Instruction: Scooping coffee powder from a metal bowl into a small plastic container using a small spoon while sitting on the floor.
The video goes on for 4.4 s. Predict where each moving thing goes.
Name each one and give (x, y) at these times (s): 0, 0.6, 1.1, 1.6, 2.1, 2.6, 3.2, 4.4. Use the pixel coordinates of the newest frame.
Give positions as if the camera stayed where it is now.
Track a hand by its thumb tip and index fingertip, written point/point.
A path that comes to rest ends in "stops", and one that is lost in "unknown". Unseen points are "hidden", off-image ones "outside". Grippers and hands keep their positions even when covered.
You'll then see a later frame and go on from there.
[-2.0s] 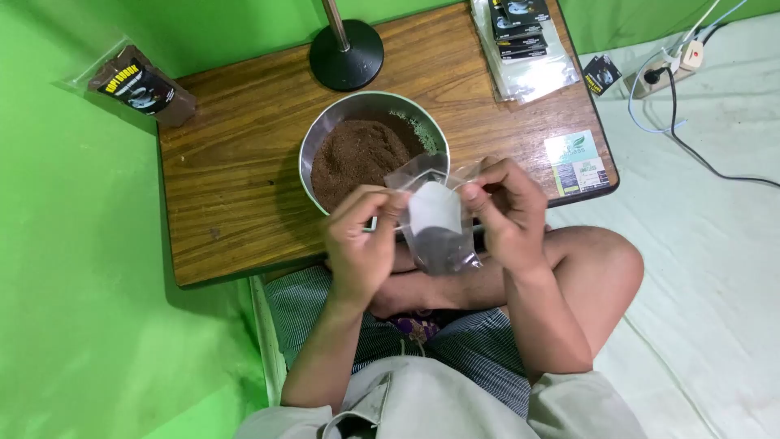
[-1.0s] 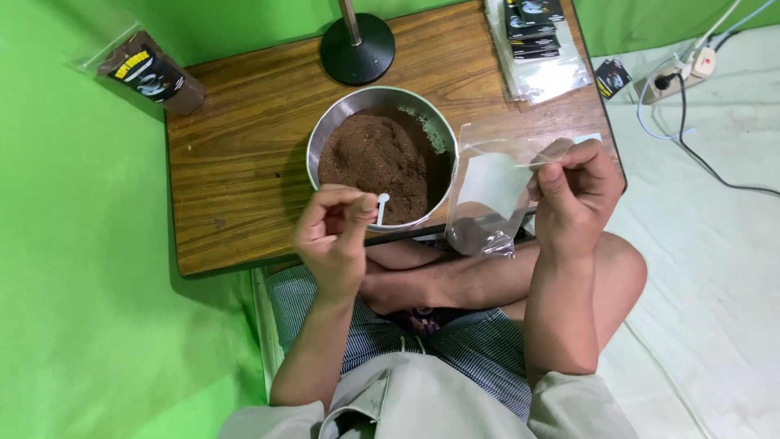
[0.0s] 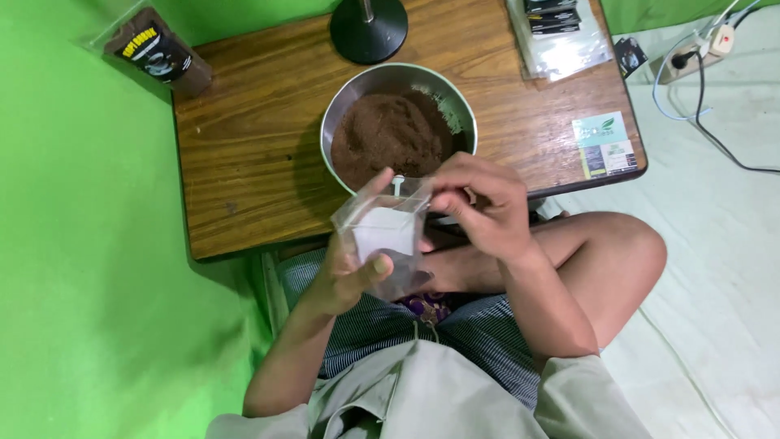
clear plastic pouch with label: (385, 239) (298, 148) (313, 96) (284, 81) (300, 84) (304, 85) (313, 85) (314, 86)
small white plastic spoon: (397, 187) (391, 193) (394, 177) (422, 129) (415, 105) (414, 97) hidden (409, 111)
left hand: (388, 272)/(387, 174) (331, 187)/(288, 104) (343, 123)/(306, 58) (307, 111)/(274, 50) (328, 113)/(295, 48) (328, 114)/(302, 51) (338, 114)/(310, 51) (339, 116)/(312, 54)
right hand: (428, 194)/(425, 189) (412, 192)/(394, 199) (413, 184)/(401, 178) (439, 152)/(429, 138) (430, 116)/(427, 102) (431, 103)/(439, 108) (415, 142)/(392, 129) (428, 119)/(425, 109)

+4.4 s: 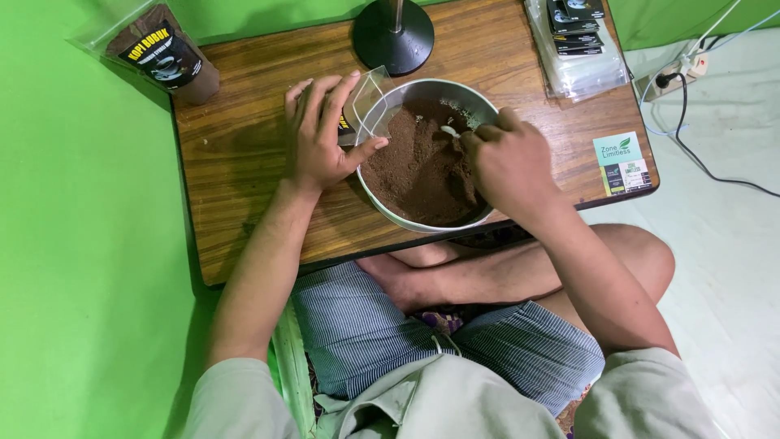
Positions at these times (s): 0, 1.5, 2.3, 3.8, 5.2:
clear plastic pouch with label: (361, 110) (357, 118) (333, 157) (358, 149) (369, 155)
small white plastic spoon: (456, 135) (436, 146) (447, 133) (446, 150) (437, 172)
left hand: (387, 141)/(358, 76) (383, 145)/(349, 83) (368, 171)/(316, 132) (399, 173)/(353, 118) (401, 177)/(357, 128)
right hand: (472, 142)/(469, 132) (453, 149)/(432, 139) (470, 143)/(479, 139) (452, 156)/(445, 146) (454, 166)/(446, 176)

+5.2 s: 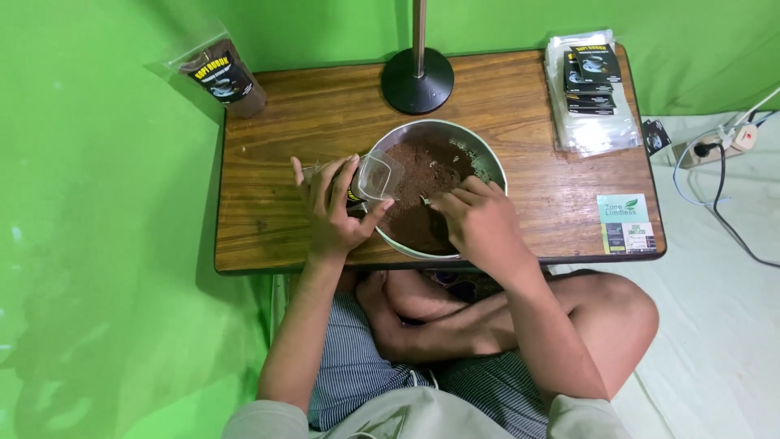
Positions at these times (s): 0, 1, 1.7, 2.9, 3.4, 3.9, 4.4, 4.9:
small white plastic spoon: (430, 202) (398, 185) (452, 184) (441, 192) (450, 179) (447, 180) (448, 188) (395, 191)
right hand: (447, 199)/(438, 207) (432, 195)/(416, 199) (469, 183)/(466, 183) (458, 194)/(455, 195) (474, 182)/(473, 174) (483, 188)/(466, 190) (467, 188)/(461, 188) (427, 203)/(411, 202)

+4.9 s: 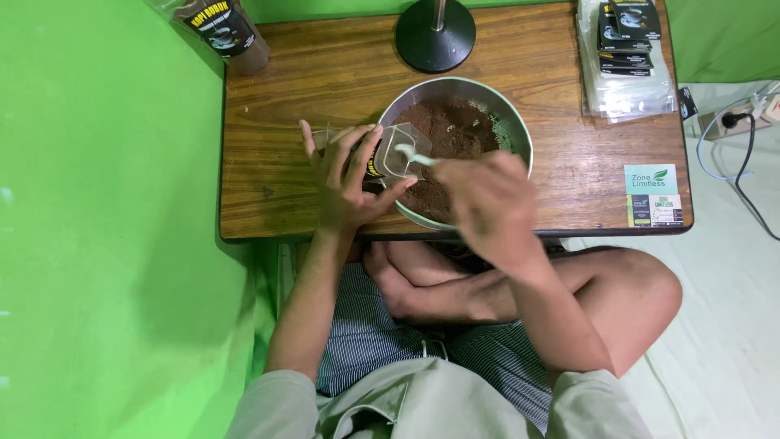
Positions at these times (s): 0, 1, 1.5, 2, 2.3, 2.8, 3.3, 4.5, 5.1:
clear plastic pouch with label: (391, 155) (336, 160) (325, 176) (338, 165) (316, 157) (341, 137) (365, 139) (370, 153) (373, 159)
small white plastic spoon: (418, 157) (454, 185) (464, 189) (465, 185) (469, 174) (473, 164) (441, 174) (448, 151) (454, 163)
left hand: (420, 182)/(387, 125) (352, 186)/(330, 129) (297, 169)/(321, 135) (377, 187)/(333, 157) (355, 166)/(329, 142) (349, 143)/(349, 101) (397, 172)/(360, 97) (400, 181)/(368, 119) (400, 187)/(372, 122)
right hand: (452, 172)/(435, 170) (474, 190)/(459, 190) (485, 190)/(468, 187) (492, 187)/(473, 185) (492, 178)/(479, 173) (491, 169)/(487, 166) (451, 180)/(449, 185) (489, 174)/(466, 173) (491, 173)/(471, 175)

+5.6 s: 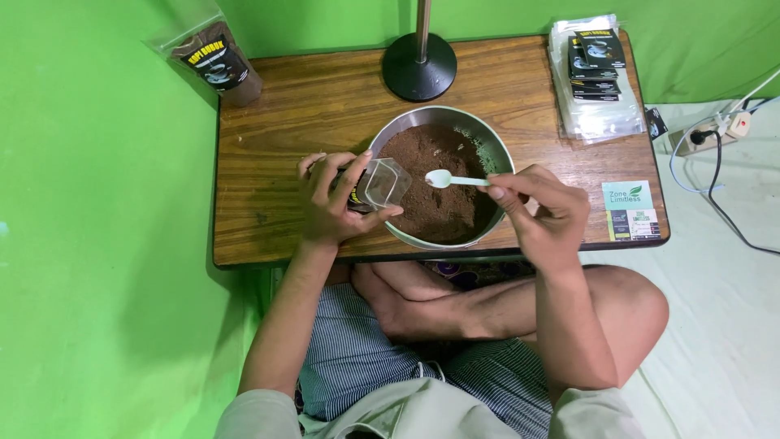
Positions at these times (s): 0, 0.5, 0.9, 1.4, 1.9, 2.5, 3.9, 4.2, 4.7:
clear plastic pouch with label: (377, 185) (374, 184) (361, 181) (280, 172) (368, 181) (372, 183) (353, 186) (312, 166) (316, 198)
small white plastic spoon: (459, 180) (452, 176) (449, 185) (460, 176) (448, 174) (456, 171) (469, 179) (475, 174) (475, 181)
left hand: (401, 212)/(373, 154) (401, 213)/(370, 153) (392, 203)/(352, 148) (320, 174)/(256, 145) (401, 198)/(362, 153) (399, 204)/(364, 154) (387, 201)/(334, 155) (349, 163)/(306, 143) (362, 191)/(303, 169)
right hand: (493, 184)/(490, 181) (492, 190)/(474, 194) (474, 193)/(464, 192) (482, 182)/(484, 172) (476, 181)/(477, 171) (490, 185)/(475, 186) (511, 194)/(493, 195) (510, 186)/(499, 186) (507, 191)/(499, 189)

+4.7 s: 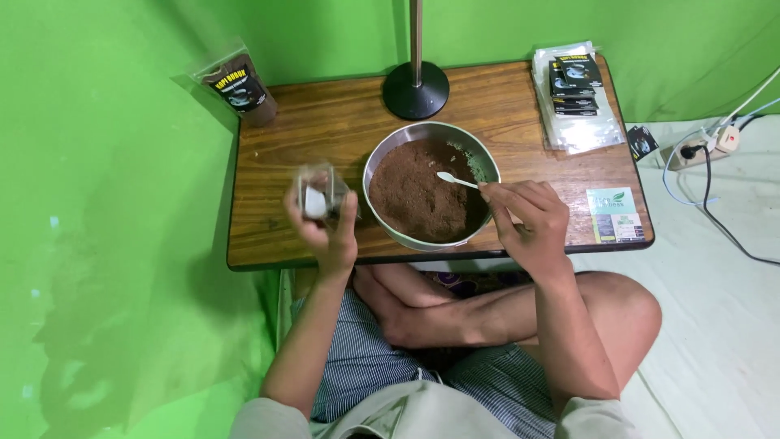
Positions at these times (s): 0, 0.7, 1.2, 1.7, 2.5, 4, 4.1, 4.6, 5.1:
clear plastic pouch with label: (318, 196) (338, 177) (367, 171) (364, 182) (369, 186) (373, 188) stops
small white plastic spoon: (459, 180) (457, 186) (436, 188) (446, 178) (451, 176) (431, 190) (432, 189) (450, 178) (431, 183)
left hand: (359, 190)/(307, 171) (373, 183)/(328, 160) (381, 171)/(355, 153) (381, 184)/(350, 163) (390, 193)/(355, 165) (403, 204)/(360, 163) (405, 207)/(358, 162) (409, 213)/(362, 162) (410, 212)/(364, 162)
right hand: (488, 189)/(480, 186) (486, 188)/(474, 187) (448, 192)/(446, 189) (466, 178)/(470, 174) (483, 185)/(479, 187) (450, 195)/(444, 195) (452, 190)/(445, 189) (479, 177)/(482, 170) (474, 200)/(455, 198)

